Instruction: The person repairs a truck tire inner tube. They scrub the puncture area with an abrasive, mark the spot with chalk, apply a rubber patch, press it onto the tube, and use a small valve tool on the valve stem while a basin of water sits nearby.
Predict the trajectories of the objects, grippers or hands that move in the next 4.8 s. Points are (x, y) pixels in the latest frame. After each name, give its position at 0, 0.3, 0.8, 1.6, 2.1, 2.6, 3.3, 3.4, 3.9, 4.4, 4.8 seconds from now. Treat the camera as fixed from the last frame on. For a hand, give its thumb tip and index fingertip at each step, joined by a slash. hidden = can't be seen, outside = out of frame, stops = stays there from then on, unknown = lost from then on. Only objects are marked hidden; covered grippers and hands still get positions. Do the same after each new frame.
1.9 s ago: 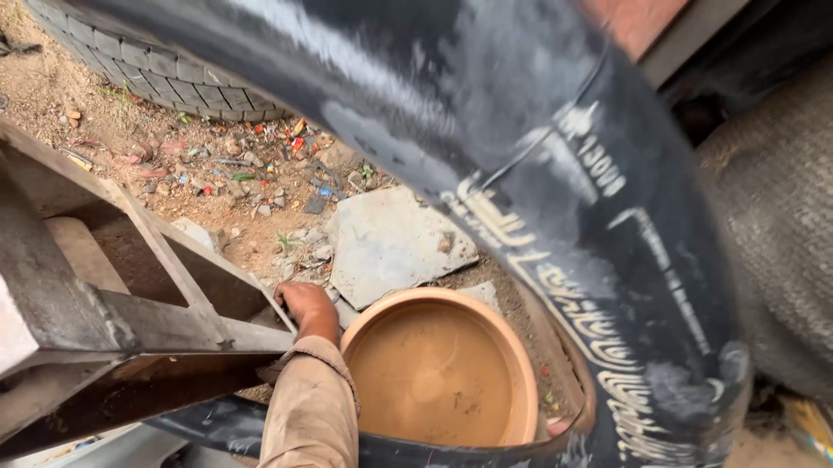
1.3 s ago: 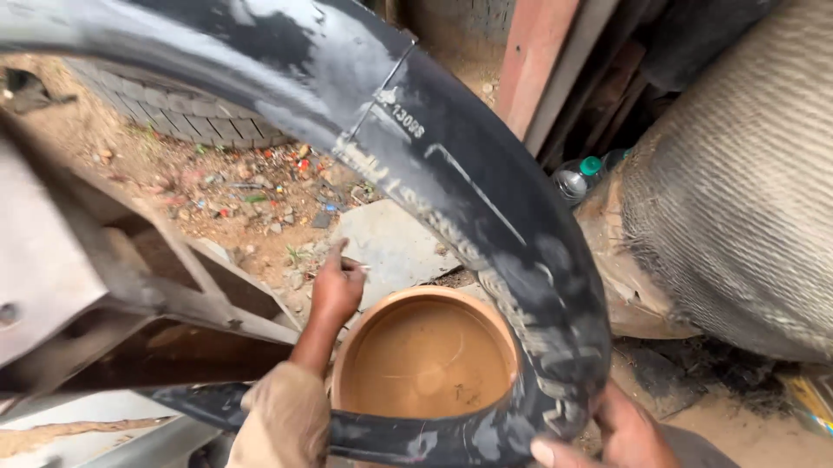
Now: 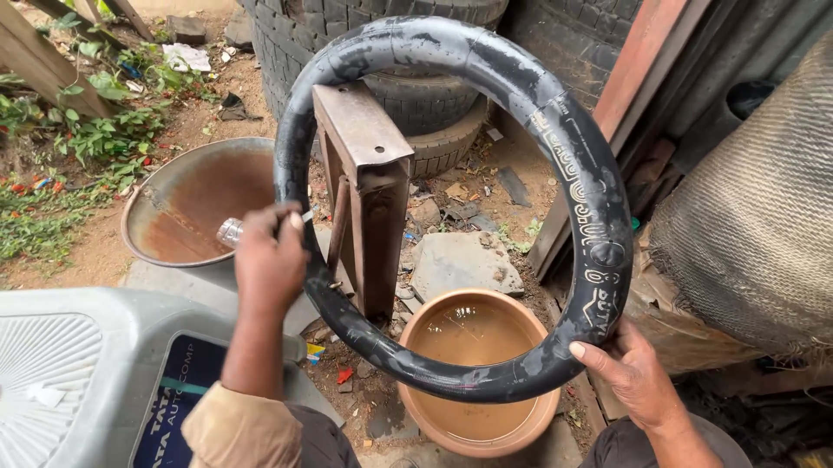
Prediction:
black rubber inner tube: (588, 175) (584, 184) (573, 191) (583, 197) (592, 178) (595, 181) (578, 206) stops
small T-shaped metal valve tool: hidden hidden hidden (325, 184) (316, 261) (339, 273) (341, 281) (341, 282) (342, 287) (343, 290) hidden
left hand: (297, 218)/(295, 209) (331, 114)/(323, 103) (359, 124)/(370, 115) (314, 187)/(329, 171) (312, 255)/(304, 246) (341, 271)/(341, 268) (345, 290)/(345, 275) (344, 291)/(344, 276) (332, 295)/(343, 276) (335, 286)/(337, 280) (336, 283)/(345, 270)
right hand: (580, 346)/(583, 318) (577, 346)/(583, 321) (573, 348)/(575, 323) (575, 355)/(578, 326) (580, 352)/(582, 324) (583, 350)/(583, 323) (564, 362)/(569, 324) (562, 366)/(565, 325) (561, 368)/(562, 330) stops

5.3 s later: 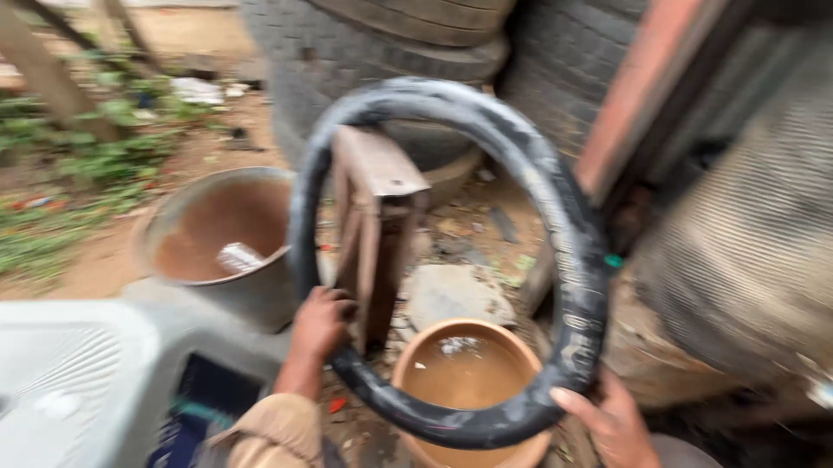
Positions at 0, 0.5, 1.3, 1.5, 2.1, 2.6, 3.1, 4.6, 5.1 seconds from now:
black rubber inner tube: (573, 234) (554, 246) (548, 249) (548, 250) (549, 245) (546, 247) (552, 242) (578, 215) (565, 250)
left hand: (348, 319)/(355, 305) (337, 320)/(346, 302) (341, 314)/(338, 306) (336, 319)/(338, 308) (345, 316)/(333, 311) (345, 316)/(333, 310) (346, 313)/(339, 307) (346, 322)/(356, 300) (351, 310)/(348, 298)
right hand: (562, 394)/(565, 361) (549, 392)/(553, 358) (546, 395)/(547, 354) (546, 396)/(547, 354) (545, 393)/(547, 354) (543, 395)/(545, 358) (549, 393)/(550, 355) (575, 392)/(580, 362) (555, 402)/(557, 371)

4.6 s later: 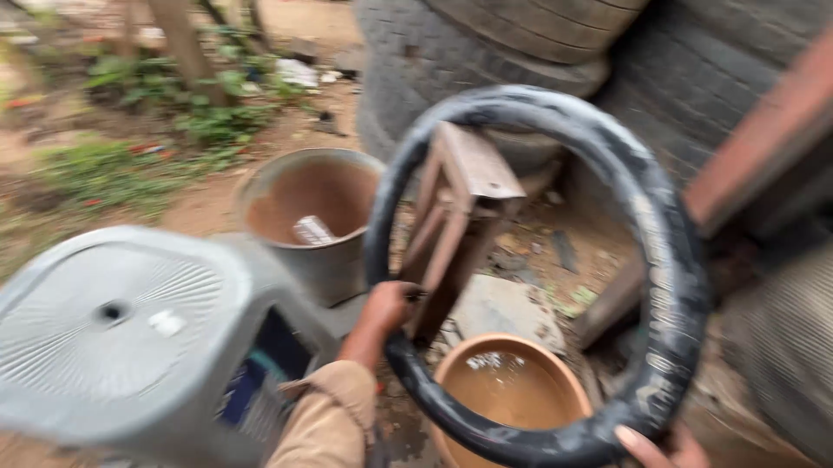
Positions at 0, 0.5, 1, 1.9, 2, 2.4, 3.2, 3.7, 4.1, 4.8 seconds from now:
black rubber inner tube: (669, 254) (656, 284) (650, 290) (667, 240) (677, 244) (669, 250) (648, 267) (627, 294) (611, 288) (594, 286)
small T-shaped metal valve tool: hidden (417, 295) (402, 274) (156, 353) (166, 347) (166, 347) (166, 347) hidden hidden hidden
white chalk piece: (165, 322) (165, 322) (165, 322) (165, 322) (165, 322) (171, 312) (440, 319) (581, 450) (595, 461) (662, 380)
left hand: (410, 306)/(422, 288) (418, 296)/(416, 285) (400, 283)/(396, 271) (146, 361)/(158, 337) (151, 354)/(160, 330) (183, 301)/(150, 316) (445, 334)/(437, 319) outside/(583, 460) outside/(586, 465) (593, 414)/(563, 355)
right hand: (629, 434)/(638, 406) (619, 435)/(623, 406) (614, 437)/(621, 406) (627, 436)/(632, 407) (629, 436)/(633, 410) (622, 438)/(625, 414) (608, 441)/(608, 416) (590, 467)/(584, 433) outside/(609, 453) (678, 387)/(680, 363)

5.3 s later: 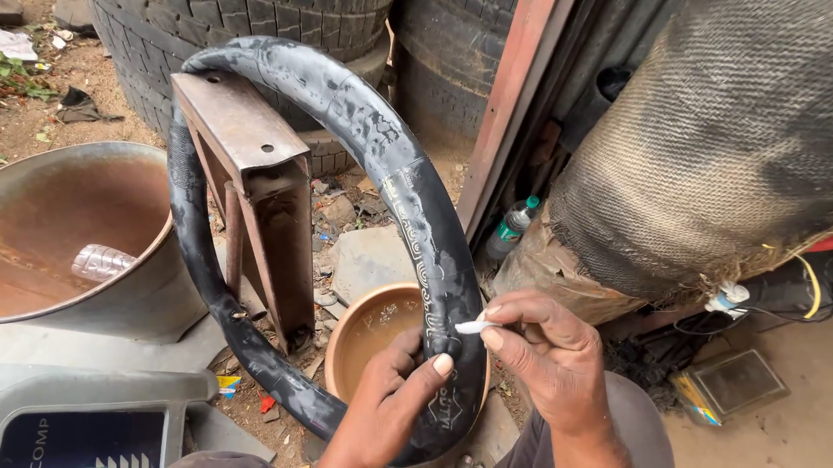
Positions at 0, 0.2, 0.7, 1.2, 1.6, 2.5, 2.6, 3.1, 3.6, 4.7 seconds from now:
white chalk piece: (474, 326) (471, 336) (463, 338) stops
right hand: (492, 340)/(495, 319) (490, 350)/(492, 333) (480, 348)/(480, 333) (476, 348)/(475, 335) stops

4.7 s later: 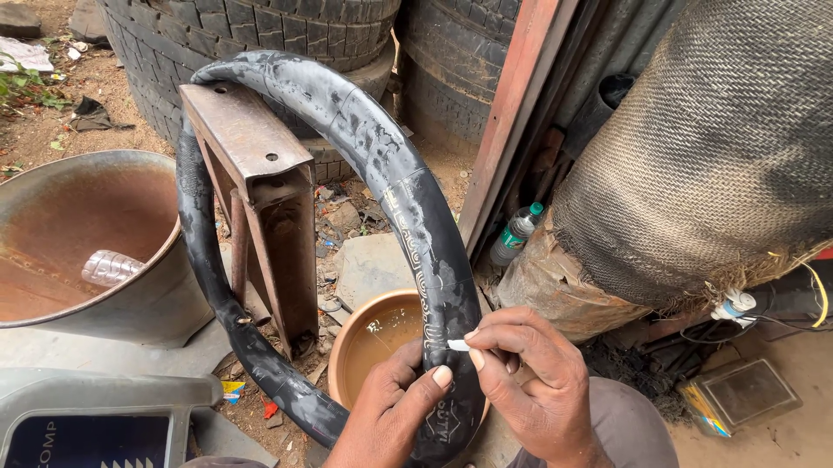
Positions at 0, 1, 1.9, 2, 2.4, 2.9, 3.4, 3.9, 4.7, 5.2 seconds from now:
black rubber inner tube: (428, 234) (427, 232) (425, 235) (425, 234) (429, 232) (416, 163) (380, 135) (352, 123) (439, 224) (436, 234)
small T-shaped metal valve tool: hidden hidden hidden hidden hidden outside outside outside (449, 336) (507, 313)
white chalk piece: (459, 344) (464, 343) (483, 325) (487, 321) (482, 331) (344, 391) outside outside hidden hidden
left hand: (443, 372)/(457, 351) (444, 373)/(457, 352) (442, 370)/(456, 349) (441, 370)/(457, 351) (443, 371)/(459, 346) (477, 336)/(466, 318) (487, 321)/(492, 305) (479, 325)/(491, 313) (460, 372)/(465, 350) (445, 356)/(450, 325)
right hand: (477, 356)/(475, 341) (481, 354)/(480, 339) (504, 332)/(498, 320) (503, 334)/(501, 319) (489, 346)/(492, 327) (372, 351)/(358, 328) outside outside (470, 355)/(462, 297) (521, 327)/(520, 291)

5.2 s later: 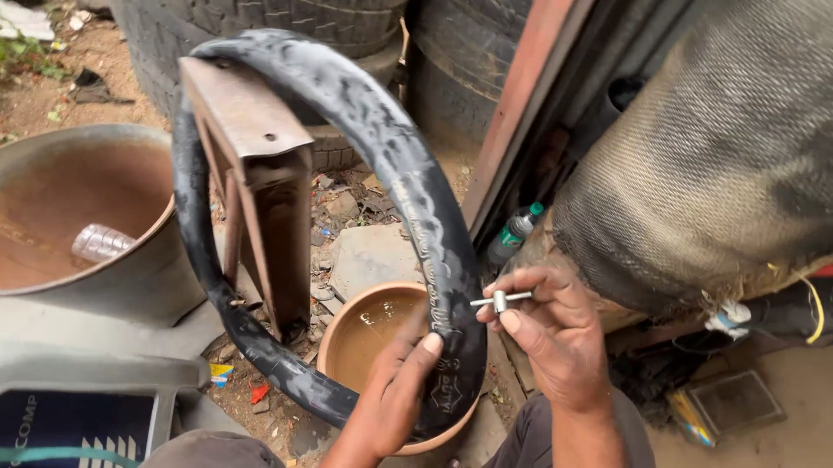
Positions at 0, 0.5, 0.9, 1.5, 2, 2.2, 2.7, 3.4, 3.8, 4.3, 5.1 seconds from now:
black rubber inner tube: (432, 221) (421, 228) (411, 227) (408, 224) (405, 225) (401, 225) (397, 229) (403, 229) (404, 228) stops
left hand: (436, 343)/(443, 313) (465, 355)/(416, 335) (442, 350)/(415, 338) (432, 350)/(423, 345) (433, 358)/(421, 352) (438, 358)/(420, 353) (435, 356)/(420, 360) (431, 363)/(426, 363) (433, 365)/(425, 358) (338, 332)/(346, 334) (419, 350)/(401, 315)
right hand: (513, 315)/(514, 279) (521, 313)/(513, 288) (513, 317)/(501, 297) (515, 302)/(502, 291) (429, 303)/(424, 292) (421, 303)/(418, 300) (420, 303)/(414, 304) (429, 294)/(418, 299) (430, 295)/(418, 298) (438, 291)/(424, 290) (438, 293)/(427, 295)

